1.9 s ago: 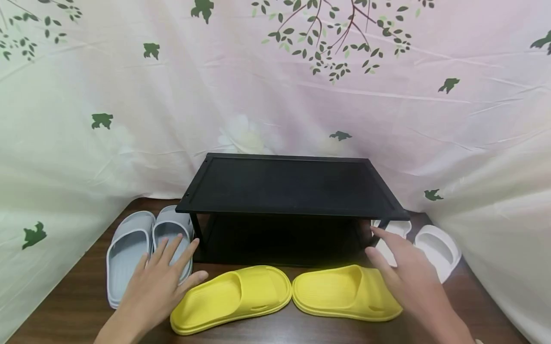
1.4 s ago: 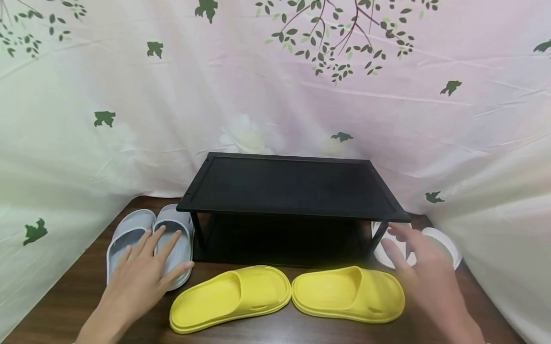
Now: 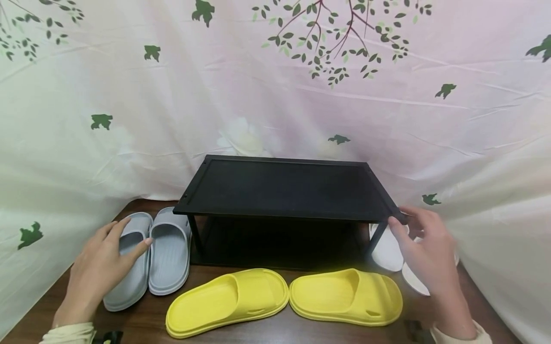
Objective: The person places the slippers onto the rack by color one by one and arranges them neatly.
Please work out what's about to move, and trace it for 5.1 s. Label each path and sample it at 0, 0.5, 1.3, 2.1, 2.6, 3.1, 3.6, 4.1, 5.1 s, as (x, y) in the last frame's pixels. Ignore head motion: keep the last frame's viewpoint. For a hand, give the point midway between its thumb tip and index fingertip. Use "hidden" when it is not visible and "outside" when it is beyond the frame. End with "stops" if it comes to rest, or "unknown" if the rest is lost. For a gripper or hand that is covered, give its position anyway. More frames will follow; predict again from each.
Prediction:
gray slipper: (129, 260) (129, 260) (129, 260) (129, 260) (129, 260) (126, 257) (126, 257) (126, 256) (122, 250)
left hand: (141, 229) (138, 228) (125, 225) (123, 230) (128, 229) (129, 229) (128, 230) (127, 231) (122, 223)

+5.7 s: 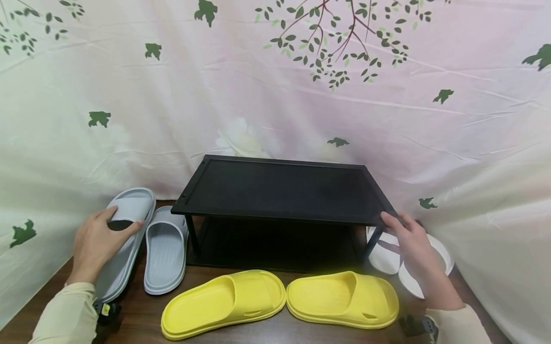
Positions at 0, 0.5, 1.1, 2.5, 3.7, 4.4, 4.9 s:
gray slipper: (123, 242) (127, 233) (133, 223) (151, 205) (164, 196) (181, 186) (193, 181)
left hand: (126, 215) (131, 206) (137, 198) (158, 174) (179, 162) (198, 153) (212, 149)

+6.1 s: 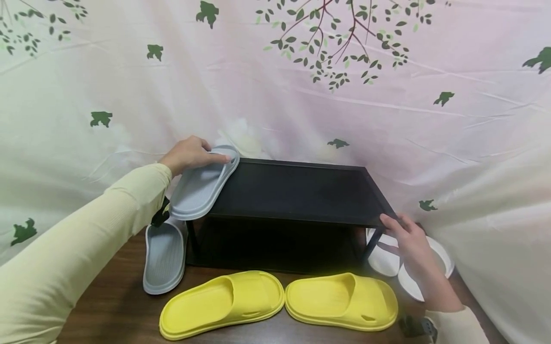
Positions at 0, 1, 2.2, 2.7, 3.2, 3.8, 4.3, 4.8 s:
left hand: (221, 155) (210, 147) (176, 174) (173, 188) (173, 206) (173, 216) (171, 218) (168, 218)

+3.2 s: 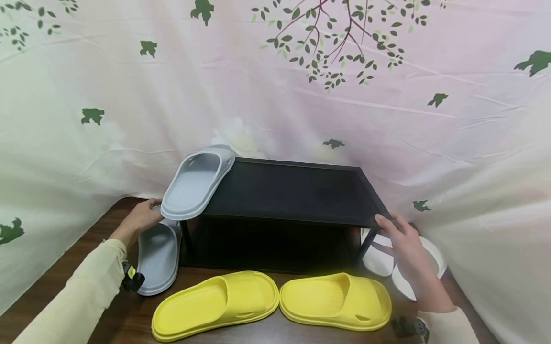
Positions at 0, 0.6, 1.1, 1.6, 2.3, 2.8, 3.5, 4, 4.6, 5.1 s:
gray slipper: (158, 250) (159, 250) (159, 249) (157, 247) (152, 237) (141, 226) (133, 210) (126, 199) (125, 189) (131, 179)
left hand: (167, 205) (167, 216) (165, 218) (162, 217) (152, 208) (146, 197) (144, 182) (145, 170) (147, 158) (150, 144)

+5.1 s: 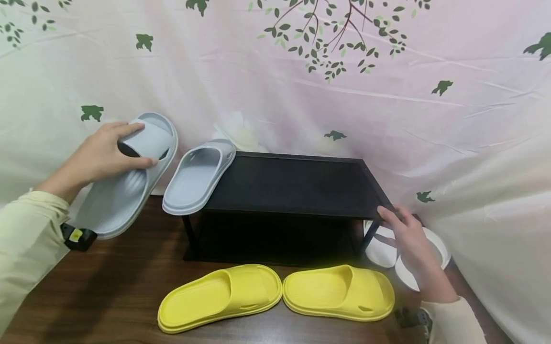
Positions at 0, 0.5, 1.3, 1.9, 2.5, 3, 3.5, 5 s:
gray slipper: (129, 175) (142, 166) (182, 158) (212, 158) (233, 160) (245, 168) (248, 172) (248, 180)
left hand: (149, 140) (161, 126) (205, 120) (233, 118) (250, 124) (261, 133) (262, 140) (263, 153)

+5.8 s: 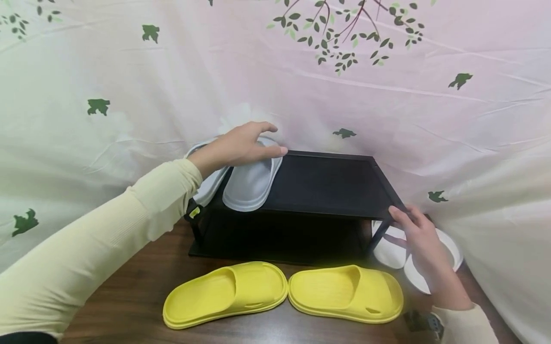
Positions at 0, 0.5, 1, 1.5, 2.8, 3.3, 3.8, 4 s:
left hand: (286, 137) (288, 164) (288, 204) (288, 226) (271, 269) (262, 276) (254, 289) (254, 288)

